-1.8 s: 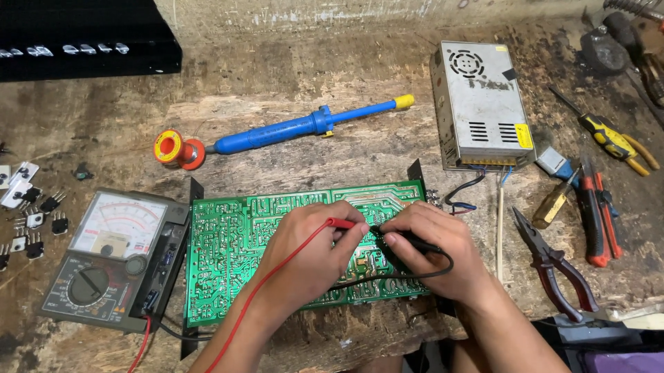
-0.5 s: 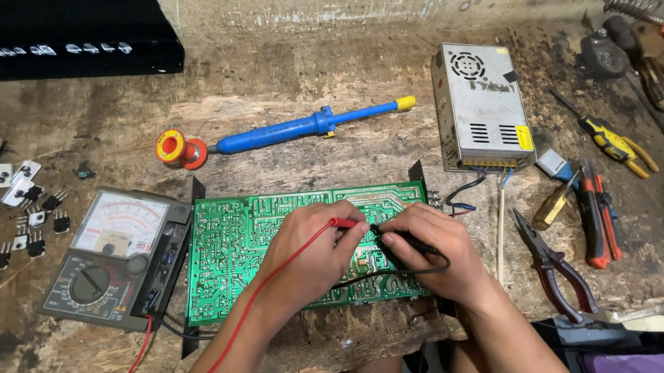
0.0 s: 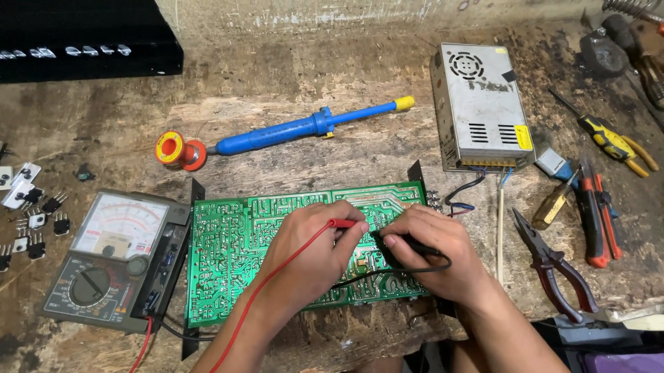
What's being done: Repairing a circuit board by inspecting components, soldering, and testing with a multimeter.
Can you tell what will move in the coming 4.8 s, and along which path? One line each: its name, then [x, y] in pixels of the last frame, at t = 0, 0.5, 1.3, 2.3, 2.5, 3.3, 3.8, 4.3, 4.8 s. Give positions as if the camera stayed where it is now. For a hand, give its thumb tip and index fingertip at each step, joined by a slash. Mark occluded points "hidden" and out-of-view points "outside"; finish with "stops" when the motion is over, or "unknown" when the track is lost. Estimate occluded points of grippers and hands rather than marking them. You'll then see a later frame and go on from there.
red multimeter probe: [345, 224] [346, 223] [346, 224] [356, 228] [355, 227] [361, 225] [362, 231] [364, 237] [355, 228]
black multimeter probe: [407, 241] [404, 238] [418, 231] [417, 231] [418, 231] [426, 227] [431, 229] stops
left hand: [366, 225]/[362, 230] [366, 224]/[363, 230] [364, 228]/[362, 233] [375, 229]/[376, 228] [373, 227]/[374, 224] [379, 225]/[380, 219] [381, 235]/[383, 234] [384, 241]/[385, 241] [374, 231]/[375, 234]
right hand: [387, 236]/[386, 236] [386, 236]/[385, 233] [396, 227]/[395, 223] [397, 225]/[395, 224] [396, 222]/[395, 221] [403, 216]/[402, 219] [407, 217]/[409, 225] stops

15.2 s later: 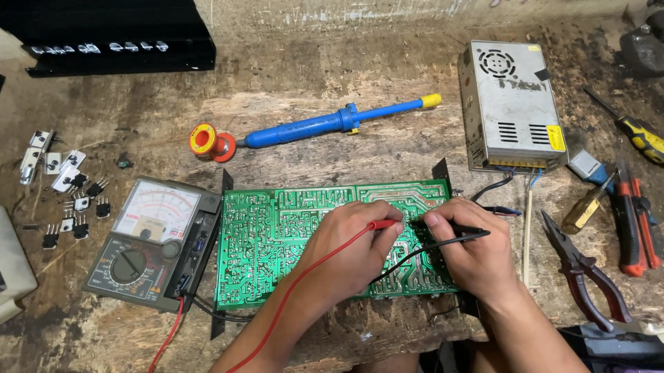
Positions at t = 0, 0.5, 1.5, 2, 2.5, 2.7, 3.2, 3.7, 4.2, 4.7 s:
red multimeter probe: [383, 224] [382, 225] [382, 225] [382, 225] [383, 225] [382, 225] [385, 221] [384, 223] [383, 230] [374, 213]
right hand: [427, 211]/[427, 226] [426, 212]/[425, 224] [435, 208]/[436, 226] [434, 206]/[439, 229] [433, 206]/[437, 229] [437, 213]/[438, 227] [441, 210]/[440, 220] [436, 212]/[436, 228] [434, 211]/[440, 230] [438, 211]/[442, 227]

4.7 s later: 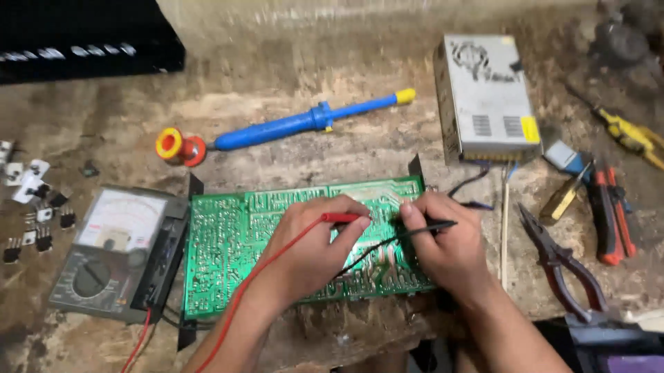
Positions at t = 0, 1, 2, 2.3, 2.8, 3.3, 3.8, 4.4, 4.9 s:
red multimeter probe: [341, 218] [346, 224] [344, 222] [346, 223] [348, 222] [349, 223] [351, 223] [356, 230] [358, 230]
black multimeter probe: [431, 224] [418, 233] [416, 230] [426, 225] [419, 224] [421, 223] [419, 227] [432, 226] [435, 228]
left hand: [365, 226]/[366, 228] [366, 227]/[368, 229] [365, 225]/[366, 225] [366, 225]/[370, 224] [367, 222]/[372, 219] [362, 217]/[374, 216] [365, 217]/[375, 218] [372, 226]/[383, 223] [376, 227]/[385, 226]
right hand: [407, 213]/[413, 229] [393, 222]/[394, 226] [389, 222]/[389, 220] [399, 213]/[401, 216] [394, 213]/[396, 216] [394, 209]/[394, 218] [394, 211]/[395, 219] [404, 203]/[407, 223] [406, 206]/[412, 232]

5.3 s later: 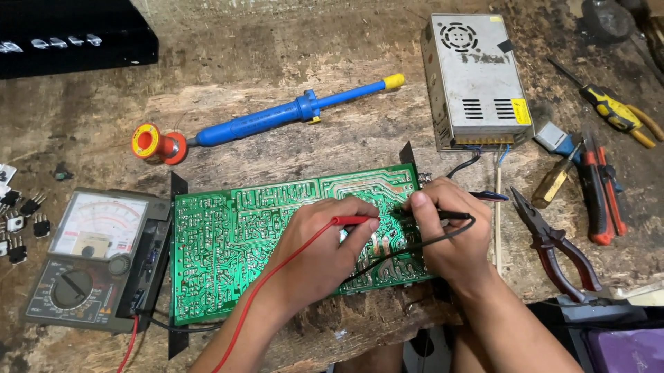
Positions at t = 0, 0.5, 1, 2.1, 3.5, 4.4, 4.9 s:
right hand: [415, 186]/[411, 215] [408, 188]/[412, 219] [403, 188]/[412, 219] [408, 189]/[406, 205] [403, 192]/[412, 222] [405, 193]/[408, 217] [410, 194]/[408, 216]

